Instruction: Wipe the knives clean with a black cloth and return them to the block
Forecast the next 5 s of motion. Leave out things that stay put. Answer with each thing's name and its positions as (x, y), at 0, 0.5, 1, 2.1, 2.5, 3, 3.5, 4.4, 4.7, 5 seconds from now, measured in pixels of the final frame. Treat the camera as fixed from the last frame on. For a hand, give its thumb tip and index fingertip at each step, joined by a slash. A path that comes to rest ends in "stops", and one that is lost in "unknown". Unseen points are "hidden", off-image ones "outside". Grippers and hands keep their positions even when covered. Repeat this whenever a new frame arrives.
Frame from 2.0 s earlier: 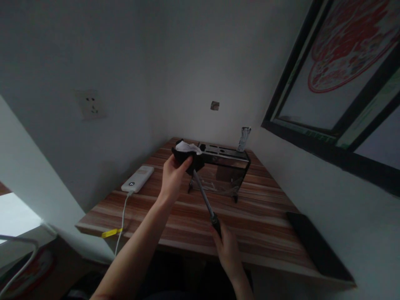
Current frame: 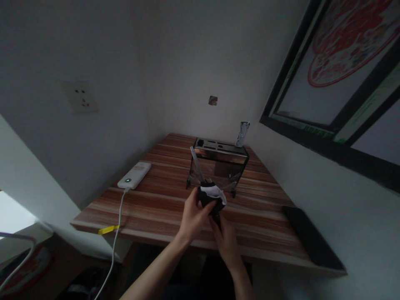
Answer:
black cloth with white lining: (212, 197) (196, 172) (182, 152) (207, 176) (219, 198) (217, 198) (216, 193) (192, 151) (188, 148) (189, 149)
sharpening steel with black handle: (202, 177) (205, 196) (202, 194) (211, 199) (212, 176) (208, 177) (206, 173) (206, 193) stops
left hand: (215, 201)/(209, 190) (202, 175)/(196, 166) (186, 154)/(183, 148) (212, 180)/(207, 172) (221, 205)/(218, 194) (219, 208)/(217, 191) (218, 200)/(214, 186) (197, 154)/(193, 146) (191, 149)/(191, 143) (194, 152)/(192, 148)

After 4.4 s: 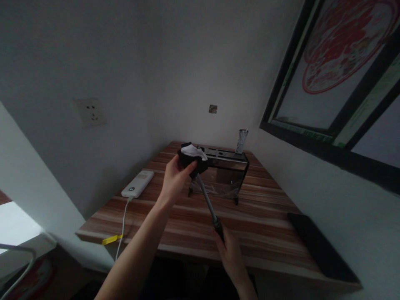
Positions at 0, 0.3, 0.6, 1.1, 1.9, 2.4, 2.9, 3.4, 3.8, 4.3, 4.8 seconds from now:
black cloth with white lining: (193, 159) (189, 156) (190, 158) (214, 193) (221, 206) (215, 188) (198, 161) (194, 155) (202, 164) (218, 191) (219, 204)
sharpening steel with black handle: (208, 201) (207, 201) (207, 202) (217, 213) (211, 184) (218, 210) (210, 201) (210, 200) (212, 201) (219, 211) (209, 182)
left hand: (197, 162)/(194, 155) (192, 157)/(191, 152) (195, 160)/(193, 156) (218, 199)/(214, 190) (222, 214)/(218, 203) (218, 194)/(213, 184) (203, 165)/(199, 158) (199, 157)/(197, 152) (206, 169)/(203, 163) (221, 197)/(218, 189) (220, 214)/(217, 199)

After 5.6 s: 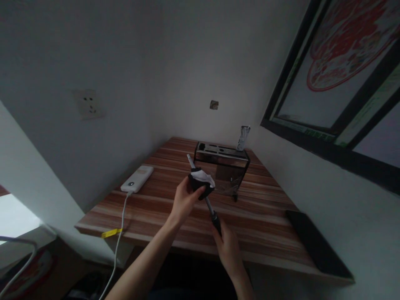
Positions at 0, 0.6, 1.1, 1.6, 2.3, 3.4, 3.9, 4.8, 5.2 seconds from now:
black cloth with white lining: (201, 182) (184, 156) (181, 156) (207, 182) (217, 201) (190, 154) (188, 152) (221, 202) (218, 203)
sharpening steel with black handle: (208, 203) (203, 198) (203, 199) (212, 202) (207, 179) (207, 197) (206, 196) (212, 179) (207, 181)
left hand: (206, 187)/(202, 177) (187, 158)/(185, 152) (185, 159)/(185, 154) (211, 186)/(208, 180) (221, 210)/(216, 195) (193, 156)/(191, 151) (193, 155)/(192, 151) (222, 212)/(219, 196) (221, 211)/(217, 197)

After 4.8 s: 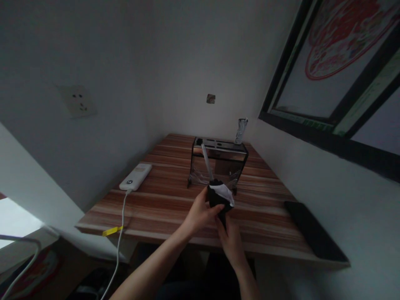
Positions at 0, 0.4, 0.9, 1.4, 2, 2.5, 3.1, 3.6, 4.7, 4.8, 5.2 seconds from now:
black cloth with white lining: (221, 196) (217, 197) (204, 180) (190, 151) (198, 157) (216, 191) (218, 198) (206, 183) (188, 163) (194, 169) (212, 191)
sharpening steel with black handle: (211, 174) (206, 176) (210, 199) (208, 194) (211, 195) (207, 169) (206, 175) (211, 203) (206, 197) (208, 199) (201, 172)
left hand: (222, 205)/(219, 190) (221, 205)/(216, 191) (209, 184)/(205, 175) (195, 155)/(193, 148) (202, 162)/(199, 155) (220, 196)/(216, 188) (220, 205)/(217, 193) (212, 189)/(207, 179) (193, 166)/(190, 160) (199, 173)/(196, 165) (216, 199)/(212, 189)

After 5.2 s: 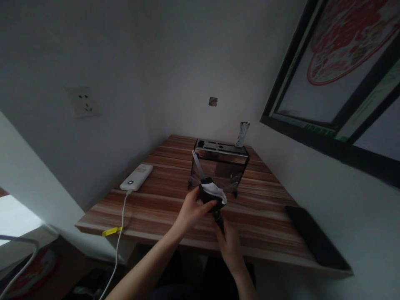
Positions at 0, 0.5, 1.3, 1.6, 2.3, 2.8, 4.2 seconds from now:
black cloth with white lining: (212, 193) (215, 201) (190, 168) (179, 156) (163, 146) (188, 168) (215, 201)
sharpening steel with black handle: (202, 174) (203, 179) (206, 200) (203, 198) (199, 198) (214, 195) (250, 117)
left hand: (216, 202)/(213, 192) (219, 211)/(215, 197) (195, 171)/(191, 164) (182, 158)/(181, 152) (167, 147)/(166, 143) (189, 168)/(189, 164) (208, 193)/(214, 187)
right hand: (215, 223)/(211, 216) (216, 223)/(212, 216) (212, 225)/(210, 217) (211, 225)/(209, 219) (212, 227)/(210, 220) (218, 223)/(216, 220) (284, 81)/(282, 85)

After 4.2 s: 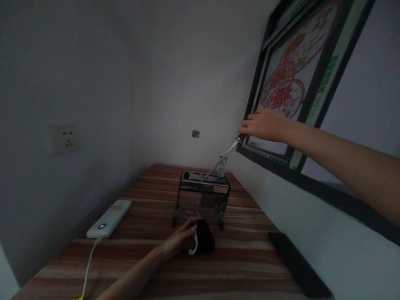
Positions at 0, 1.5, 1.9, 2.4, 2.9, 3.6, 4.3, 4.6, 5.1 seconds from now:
sharpening steel with black handle: (227, 153) (220, 149) (212, 146) (208, 164) (204, 177) stops
left hand: (195, 228)/(201, 220) (200, 234)/(201, 224) (201, 236)/(202, 224) (201, 236)/(202, 224) (201, 237)/(202, 224) (201, 238)/(201, 224) (201, 239)/(201, 224) (201, 238)/(202, 224) (192, 237)/(200, 224)
right hand: (246, 131)/(246, 133) (227, 132)/(230, 131) (214, 124)/(216, 128) (210, 148)/(212, 151) (205, 166)/(208, 168) (205, 170)/(207, 172) (206, 169)/(207, 171) (206, 169)/(207, 171) (208, 181)/(202, 181)

